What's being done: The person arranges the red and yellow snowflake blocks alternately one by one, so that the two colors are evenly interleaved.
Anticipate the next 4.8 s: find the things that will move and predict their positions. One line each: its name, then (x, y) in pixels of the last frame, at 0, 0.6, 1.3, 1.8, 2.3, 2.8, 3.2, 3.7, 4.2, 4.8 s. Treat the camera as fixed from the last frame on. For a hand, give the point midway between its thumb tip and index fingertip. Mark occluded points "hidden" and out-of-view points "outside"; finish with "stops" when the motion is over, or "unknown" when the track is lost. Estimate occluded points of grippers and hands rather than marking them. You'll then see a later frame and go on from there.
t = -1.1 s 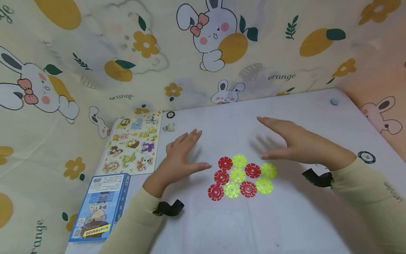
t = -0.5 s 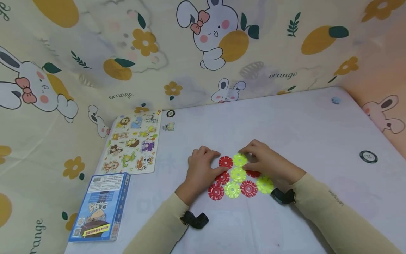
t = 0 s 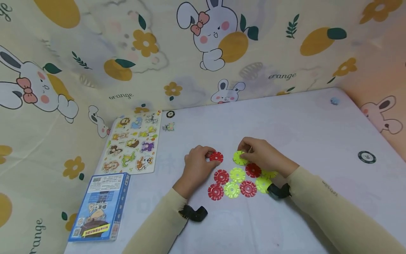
red snowflake block: (216, 157) (190, 144) (191, 144) (191, 145) (191, 145) (192, 145) (191, 145) stops
yellow snowflake block: (240, 158) (218, 142) (210, 142) (207, 142) (205, 143) (202, 143) stops
red snowflake block: (253, 170) (253, 170) (253, 170) (253, 170) (253, 170) (253, 170) (253, 170) (253, 169) (247, 161) (223, 146)
left hand: (221, 156) (194, 145) (199, 153) (201, 154) (201, 155) (204, 155) (209, 158) stops
right hand: (242, 154) (227, 140) (214, 155) unknown

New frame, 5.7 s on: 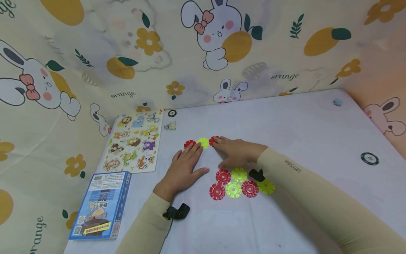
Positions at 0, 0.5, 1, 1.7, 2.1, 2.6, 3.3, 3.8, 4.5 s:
yellow snowflake block: (272, 172) (272, 172) (272, 172) (272, 172) (273, 171) (256, 153) (236, 140) (229, 139) hidden
right hand: (219, 156) (220, 157) (230, 142) (277, 158) (276, 171) (259, 149) (241, 153) (232, 153) unknown

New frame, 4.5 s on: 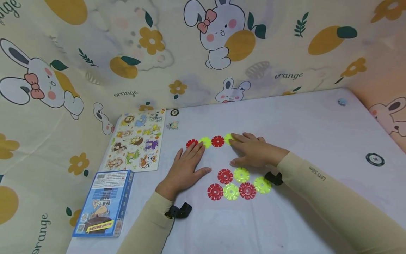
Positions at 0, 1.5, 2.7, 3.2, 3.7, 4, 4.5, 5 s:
red snowflake block: (225, 176) (230, 168) (243, 137) stops
yellow snowflake block: (241, 175) (241, 175) (241, 175) (241, 175) (241, 175) (242, 175) (250, 160) (261, 134)

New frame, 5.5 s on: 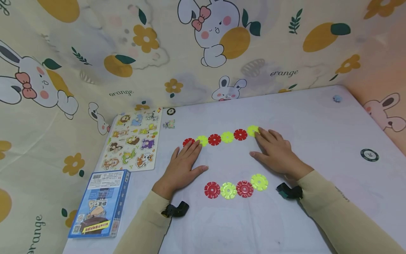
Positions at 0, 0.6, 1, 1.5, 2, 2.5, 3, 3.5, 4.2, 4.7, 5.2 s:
red snowflake block: (212, 190) (212, 190) (212, 190) (212, 189) (220, 183) (272, 139) (270, 128) (266, 127) stops
right hand: (256, 144) (255, 143) (240, 155) (214, 191) (223, 178) (276, 134) (274, 134) (268, 139) stops

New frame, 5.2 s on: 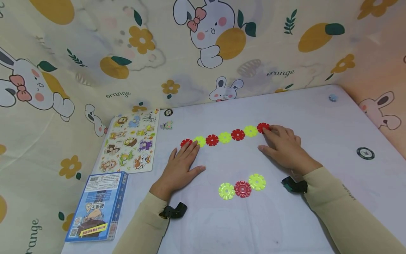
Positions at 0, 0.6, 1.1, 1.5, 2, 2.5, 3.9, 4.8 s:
yellow snowflake block: (226, 191) (226, 191) (226, 191) (231, 183) (275, 141) (279, 126) stops
right hand: (264, 139) (240, 157) (228, 190) (235, 178) (278, 135) (284, 128) (279, 133) (249, 157)

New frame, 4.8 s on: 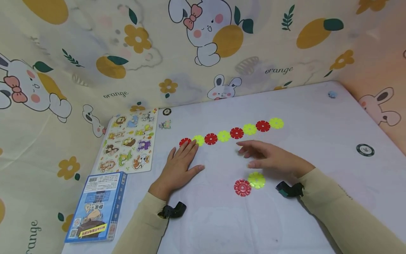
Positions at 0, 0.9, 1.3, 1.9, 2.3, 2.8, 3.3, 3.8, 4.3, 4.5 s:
red snowflake block: (242, 188) (253, 154) (291, 129) (290, 118) stops
yellow snowflake block: (256, 180) (256, 180) (256, 180) (256, 180) (256, 180) (256, 180) (256, 180) (256, 180) (262, 172) (266, 150)
right hand: (247, 156) (256, 149) (296, 123) (296, 121) (290, 127) (288, 128) (282, 126) (259, 165) (262, 167) (269, 146)

